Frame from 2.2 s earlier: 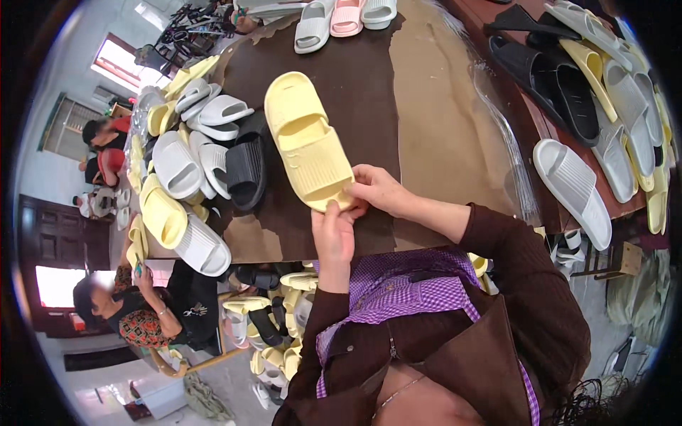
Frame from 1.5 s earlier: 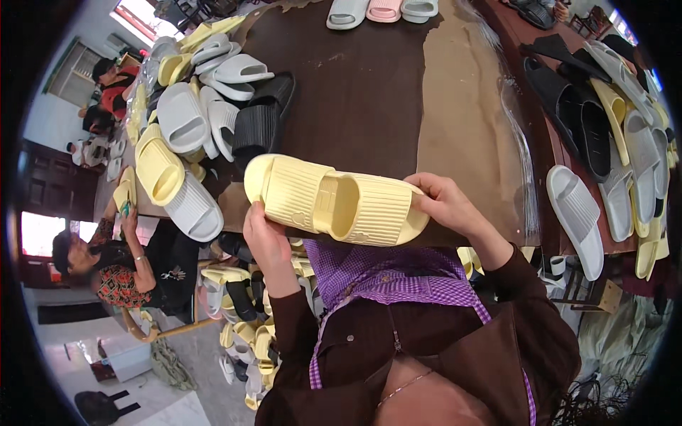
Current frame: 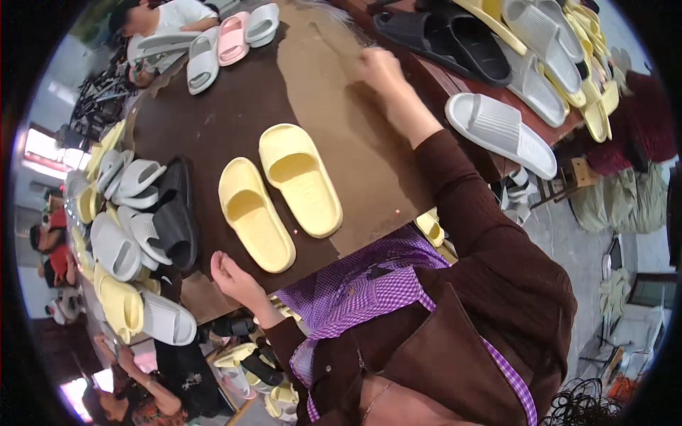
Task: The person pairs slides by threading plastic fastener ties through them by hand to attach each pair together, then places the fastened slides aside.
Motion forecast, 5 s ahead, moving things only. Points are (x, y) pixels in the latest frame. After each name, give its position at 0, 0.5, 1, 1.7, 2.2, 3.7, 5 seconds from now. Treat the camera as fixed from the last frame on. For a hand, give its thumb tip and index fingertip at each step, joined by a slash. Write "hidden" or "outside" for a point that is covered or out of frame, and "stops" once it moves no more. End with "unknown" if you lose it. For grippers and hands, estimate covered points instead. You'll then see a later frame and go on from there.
clear plastic fastener tie: hidden hidden hidden hidden (345, 76) (277, 103) (255, 146)
clear plastic fastener tie: hidden hidden hidden hidden (345, 76) (277, 103) (263, 143)
left hand: (226, 258)/(220, 253) (235, 254)/(228, 251) (228, 259)/(223, 254) (266, 212)/(260, 198) (320, 115)/(324, 115) (209, 128)/(215, 127) (229, 147)/(232, 143)
right hand: (359, 67)/(359, 62) (381, 67)/(385, 64) (378, 66)/(385, 64) (374, 63)/(375, 64) (350, 75)/(351, 75) (373, 81)/(373, 79) (259, 141)/(255, 138)

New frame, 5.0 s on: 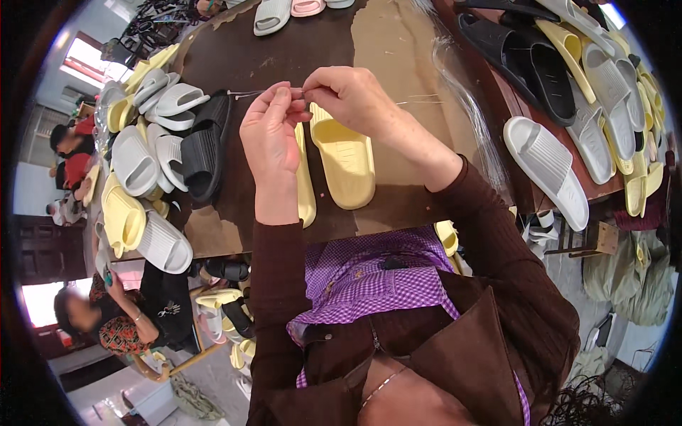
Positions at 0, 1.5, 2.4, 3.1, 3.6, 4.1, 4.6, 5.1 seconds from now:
clear plastic fastener tie: (309, 96) (301, 109) (240, 193) (283, 242) (327, 244) (332, 244) (337, 175) (324, 133)
clear plastic fastener tie: (318, 95) (317, 101) (454, 82) hidden hidden hidden hidden hidden
left hand: (281, 89)/(285, 86) (277, 108)/(282, 108) (177, 256)/(179, 247) (226, 253)/(231, 244) (265, 261)/(270, 257) (294, 245)/(299, 244) (304, 190)/(313, 192) (290, 167)/(296, 168)
right hand: (314, 92)/(311, 88) (311, 99)/(312, 97) (463, 91)/(462, 89) (321, 230)/(300, 219) (340, 225)/(336, 222) (358, 212)/(358, 209) (355, 151)/(340, 148) (336, 84)/(341, 81)

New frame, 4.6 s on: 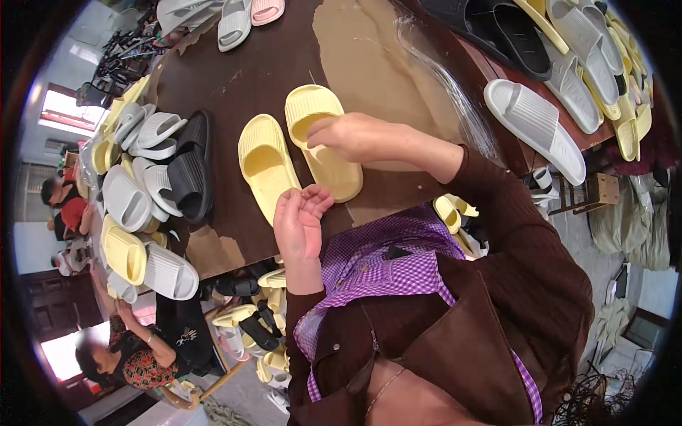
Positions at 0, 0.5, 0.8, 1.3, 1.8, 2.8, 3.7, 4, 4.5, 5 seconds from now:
clear plastic fastener tie: (322, 170) (303, 132) (283, 117) (268, 124) (262, 107) (250, 112) (251, 123) stops
left hand: (292, 191)/(300, 191) (274, 171)/(281, 172) (270, 149)/(274, 151) (273, 140)/(275, 139) (263, 147)/(266, 141) (244, 127)/(246, 124) (246, 127)/(246, 124) (246, 127)/(247, 124) (250, 127)/(250, 124) (250, 131)/(249, 128)
right hand: (335, 143)/(319, 143) (306, 82)/(311, 78) (272, 89)/(272, 87) (250, 122)/(252, 121) (250, 92)/(249, 89) (258, 117)/(255, 116) (262, 124)/(261, 122) stops

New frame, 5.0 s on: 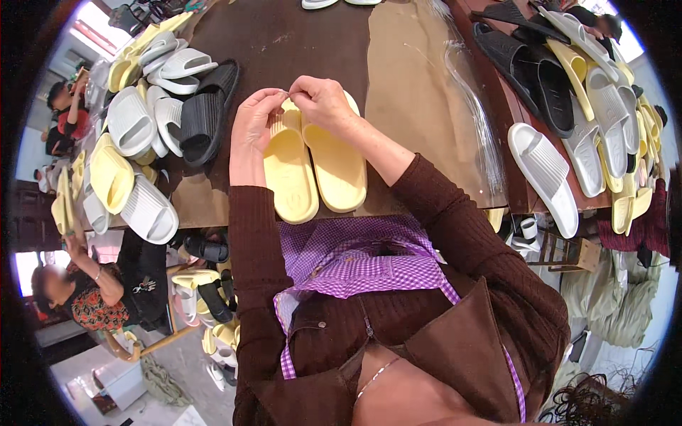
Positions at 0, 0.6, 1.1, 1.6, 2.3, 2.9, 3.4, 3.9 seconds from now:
yellow slide: (290, 163) (290, 163) (290, 161) (391, 43) (588, 103) (594, 101) (595, 95) (591, 88)
yellow slide: (336, 152) (336, 152) (350, 142) (408, 97) (552, 119) (571, 114) (575, 107) (571, 115)
left hand: (282, 95)/(282, 91) (277, 98)/(279, 94) (253, 151)/(248, 142) (268, 142)/(270, 135) (496, 111)/(521, 93) (530, 97)/(554, 93) (542, 92)/(561, 88) (531, 84)/(549, 75)
right hand: (296, 94)/(295, 93) (294, 89)/(293, 86) (312, 154)/(316, 138) (393, 70)/(398, 69) (562, 110)/(574, 99) (576, 117)/(589, 104) (583, 110)/(593, 102) (581, 105)/(588, 92)

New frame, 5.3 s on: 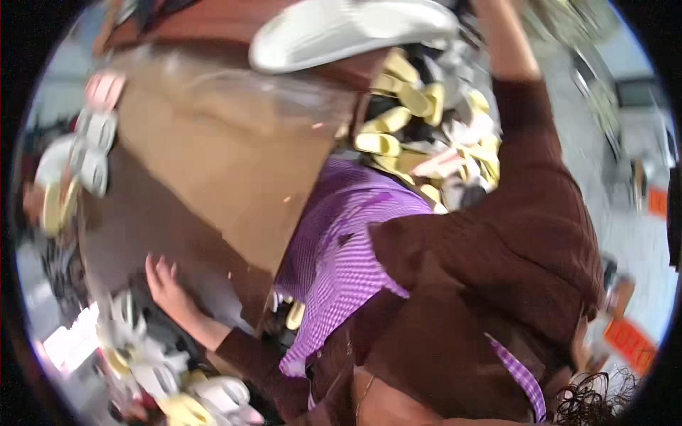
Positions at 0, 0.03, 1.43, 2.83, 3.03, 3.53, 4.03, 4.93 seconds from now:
black slide: hidden hidden (142, 286) (185, 333) (178, 321) stops
black slide: hidden hidden (178, 262) (173, 275) (181, 274) stops
clear plastic fastener tie: hidden hidden hidden hidden hidden (187, 102) (170, 188) (175, 282)
left hand: (158, 264)/(151, 255) (161, 269)/(155, 260) (221, 276)/(216, 270) (142, 313)/(144, 303) (147, 308)/(143, 305) (184, 306)/(177, 298) (175, 218)/(172, 210) (150, 317)/(152, 309)
right hand: outside outside (209, 254)/(214, 247) (113, 205)/(105, 193) (129, 147)/(127, 140) (193, 98)/(194, 90) (173, 182)/(171, 176) (211, 122)/(208, 118)

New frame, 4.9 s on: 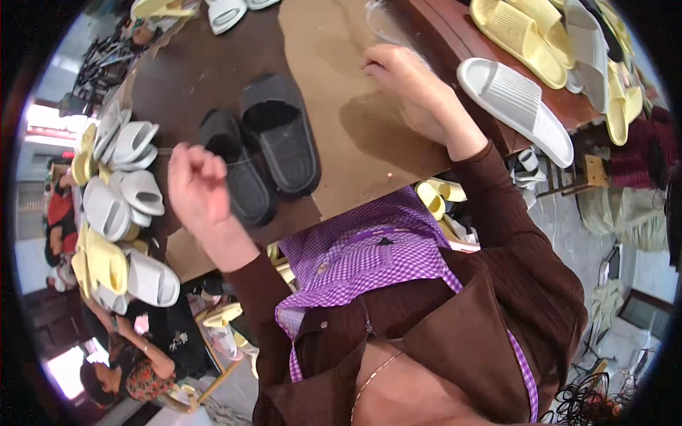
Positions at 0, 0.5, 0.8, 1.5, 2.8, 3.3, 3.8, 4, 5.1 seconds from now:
clear plastic fastener tie: (229, 147) (249, 148) (243, 156) (310, 184) (273, 175) (265, 149) (260, 127) (251, 129) (250, 144)
left hand: (174, 153)/(183, 149) (212, 127)/(220, 126) (213, 134)/(220, 131) (278, 161)/(277, 150) (249, 186)/(254, 181) (255, 157)/(260, 152) (265, 125)/(268, 122) (262, 125)/(267, 123) (226, 163)/(234, 164)
right hand: (373, 67)/(372, 63) (257, 119)/(231, 117) (273, 169)/(252, 172) (297, 177)/(287, 173) (292, 162)/(292, 159) (281, 127)/(278, 125) (284, 64)/(296, 62) (275, 68)/(284, 64) (279, 65)/(282, 63)

